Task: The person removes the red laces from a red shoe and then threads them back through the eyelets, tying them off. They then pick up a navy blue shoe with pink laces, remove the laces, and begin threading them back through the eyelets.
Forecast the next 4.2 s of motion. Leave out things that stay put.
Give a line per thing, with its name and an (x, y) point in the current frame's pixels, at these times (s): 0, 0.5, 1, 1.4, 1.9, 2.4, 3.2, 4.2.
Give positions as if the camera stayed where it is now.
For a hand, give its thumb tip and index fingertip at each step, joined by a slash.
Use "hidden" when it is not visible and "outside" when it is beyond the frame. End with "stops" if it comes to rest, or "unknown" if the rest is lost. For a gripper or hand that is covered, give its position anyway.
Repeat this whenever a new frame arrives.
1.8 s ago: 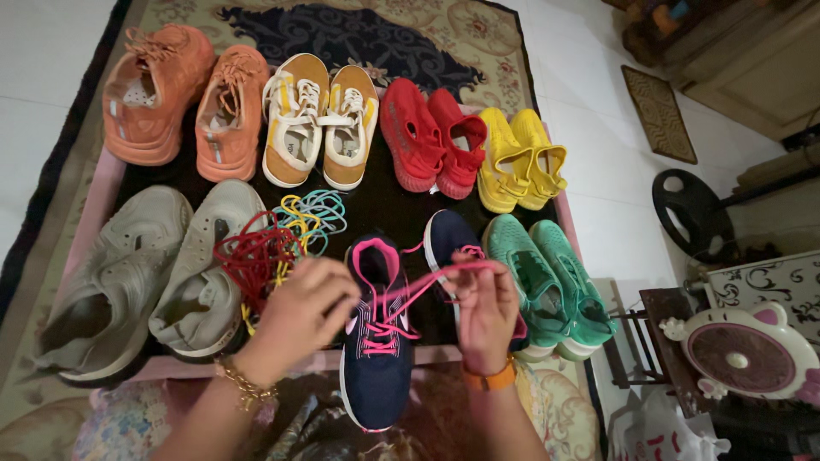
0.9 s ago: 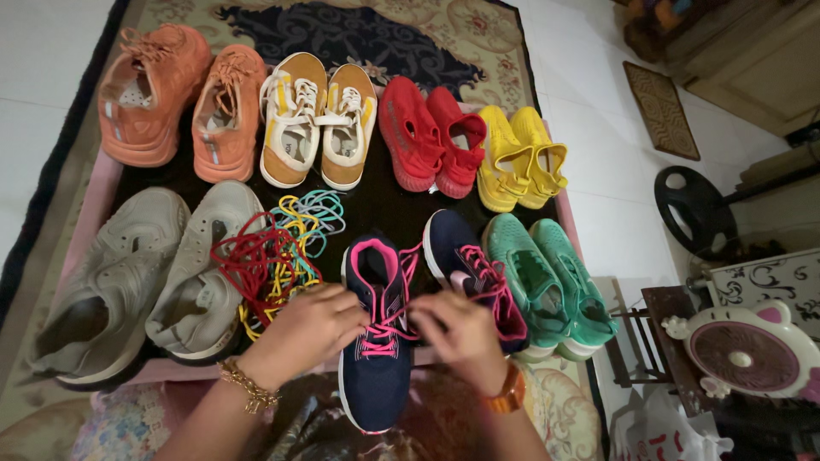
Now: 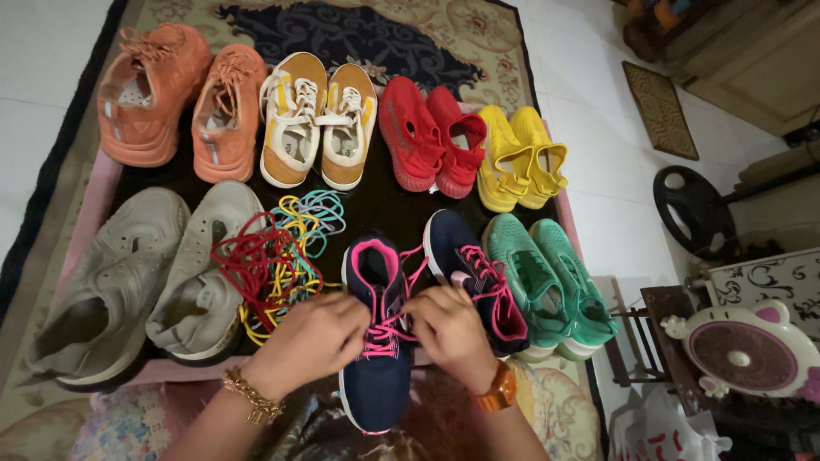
left hand: (362, 333)/(354, 328) (367, 330)/(355, 330) (364, 329)/(354, 327) (361, 317)/(356, 307) (373, 338)/(367, 333) (361, 326)/(357, 317) (367, 322)/(368, 308) (352, 323)/(352, 311)
right hand: (415, 316)/(407, 309) (393, 317)/(395, 310) (393, 317)/(394, 309) (398, 315)/(395, 303) (377, 330)/(378, 319) (386, 335)/(381, 327) (399, 322)/(394, 318) (449, 311)/(448, 313)

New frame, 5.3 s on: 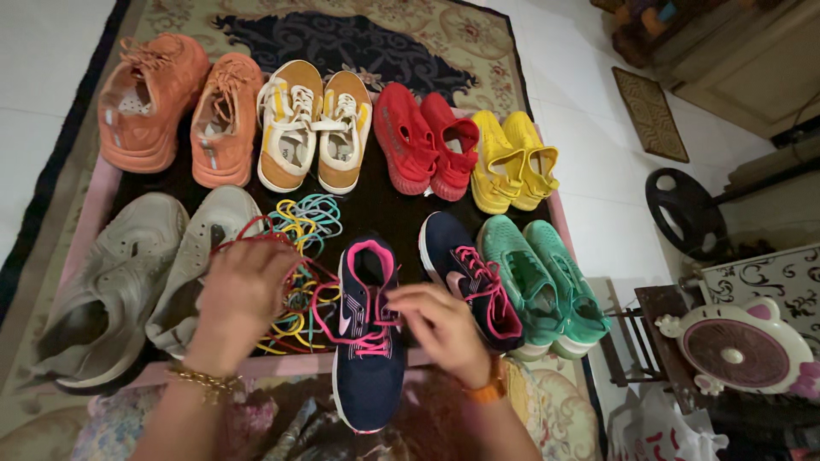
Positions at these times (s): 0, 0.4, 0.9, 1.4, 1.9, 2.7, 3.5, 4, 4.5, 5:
pink shoelace: (352, 325) (378, 324) (376, 326) (370, 335) (368, 338) (368, 337) (388, 339) (380, 332) (394, 332) (381, 317)
left hand: (285, 272)/(297, 258) (355, 334)/(362, 323) (376, 319)/(384, 292) (362, 325)/(377, 305) (360, 321)/(369, 304) (355, 318)/(368, 305) (380, 345)/(387, 331) (373, 328)/(374, 318) (379, 336)/(390, 313) (364, 316)/(363, 309)
right hand: (407, 311)/(392, 302) (413, 332)/(402, 313) (409, 312)/(395, 293) (388, 339)/(385, 332) (387, 353)/(390, 345) (385, 334)/(390, 328) (403, 344)/(404, 335) (387, 341)/(386, 321) (407, 329)/(407, 322) (416, 316)/(399, 304)

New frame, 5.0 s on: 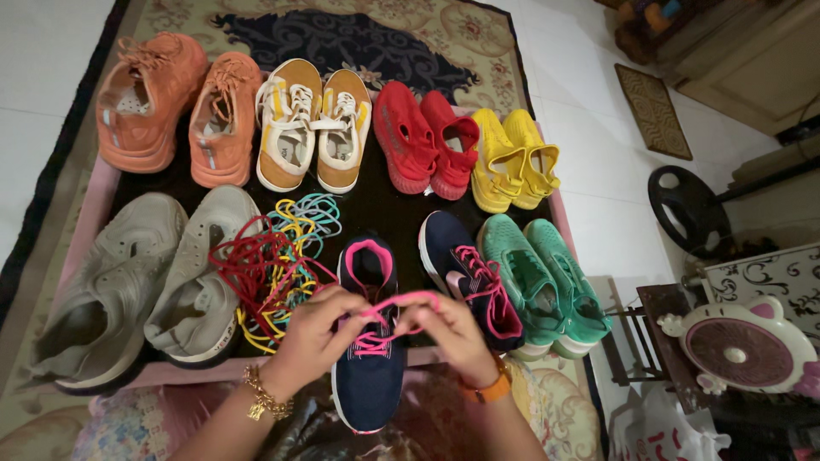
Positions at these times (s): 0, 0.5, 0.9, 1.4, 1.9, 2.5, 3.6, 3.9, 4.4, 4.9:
pink shoelace: (382, 318) (386, 311) (398, 315) (373, 322) (373, 288) (377, 302) (378, 310) stops
left hand: (365, 317)/(364, 310) (373, 314)/(378, 299) (358, 315)/(352, 299) (340, 337)/(336, 332) (314, 362)/(333, 295) (351, 328)/(356, 306) (350, 355)/(343, 349) (360, 362)/(348, 356) (361, 347)/(349, 336) (364, 381)/(361, 368)
right hand: (416, 317)/(399, 305) (415, 317)/(409, 314) (437, 288)/(439, 263) (391, 328)/(385, 307) (357, 352)/(352, 342) (414, 325)/(418, 302) (420, 300)/(416, 293) (404, 311)/(399, 303) (410, 310)/(403, 301) (419, 310)/(410, 300)

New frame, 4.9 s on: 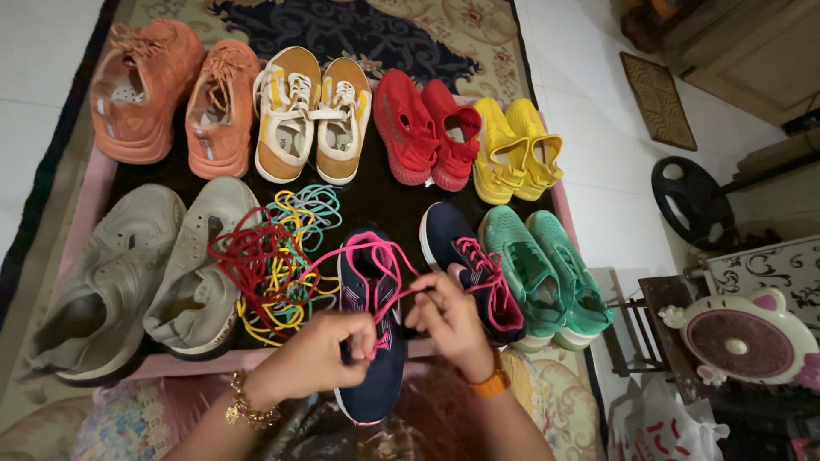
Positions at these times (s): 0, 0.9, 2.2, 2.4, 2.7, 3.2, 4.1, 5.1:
pink shoelace: (377, 301) (371, 313) (357, 304) (363, 315) (364, 315) (324, 313) (367, 304) (370, 300)
left hand: (364, 370)/(361, 357) (358, 329)/(351, 323) (345, 308)/(339, 273) (366, 337)/(354, 323) (356, 317)/(349, 308) (207, 229)/(203, 214) (340, 329)/(345, 320) (370, 352)/(363, 345)
right hand: (419, 299)/(410, 289) (356, 400)/(360, 399) (378, 302)/(375, 298) (387, 297)/(381, 291) (391, 303)/(387, 295) (405, 314)/(399, 308) (393, 341)/(392, 326) (387, 346)/(388, 332)

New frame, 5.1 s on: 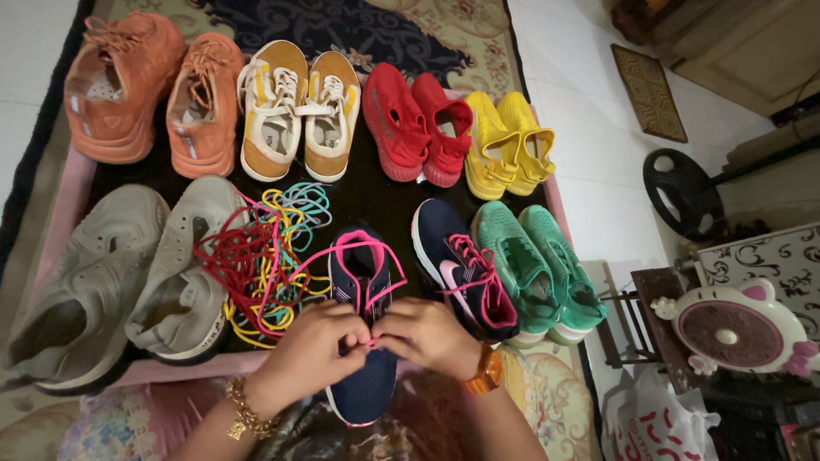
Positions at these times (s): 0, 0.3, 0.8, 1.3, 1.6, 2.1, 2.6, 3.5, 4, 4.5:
pink shoelace: (364, 301) (369, 317) (380, 335) (397, 349) (378, 359) (369, 319) (298, 281) (307, 285) (350, 338) (346, 332)
left hand: (364, 353)/(357, 346) (355, 358)/(348, 347) (351, 358)/(344, 350) (355, 338)/(371, 324) (369, 346)/(383, 322) (335, 306)/(346, 299) (201, 236)/(205, 226) (351, 369)/(351, 341) (347, 357)/(343, 350) (339, 359)/(333, 352)
right hand: (381, 347)/(382, 332) (393, 364)/(392, 352) (432, 279)/(441, 274) (422, 337)/(414, 321) (384, 375)/(370, 366) (383, 326)/(388, 277) (395, 323)/(391, 314) (366, 361)/(367, 350) (390, 372)/(392, 362) (387, 382)/(393, 376)

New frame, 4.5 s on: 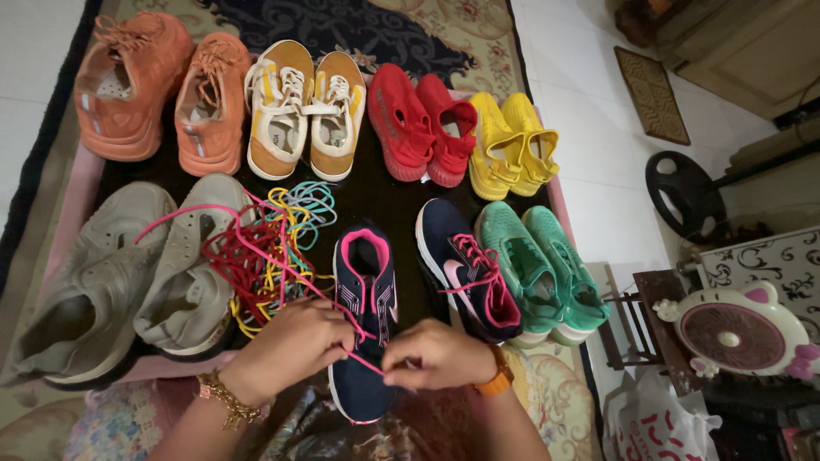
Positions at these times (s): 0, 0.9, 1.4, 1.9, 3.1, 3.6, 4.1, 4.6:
left hand: (342, 357)/(336, 350) (336, 352)/(338, 349) (336, 339)/(341, 336) (333, 336)/(341, 328) (333, 330)/(341, 312) (326, 320)/(327, 316) (330, 328)/(339, 314) (352, 361)/(350, 342)
right hand: (390, 380)/(396, 374) (408, 340)/(406, 324) (389, 371)/(390, 362) (377, 349)/(397, 332) (384, 359)/(387, 322) (426, 313)/(435, 311) (466, 297)/(463, 293) (404, 308)/(406, 296)

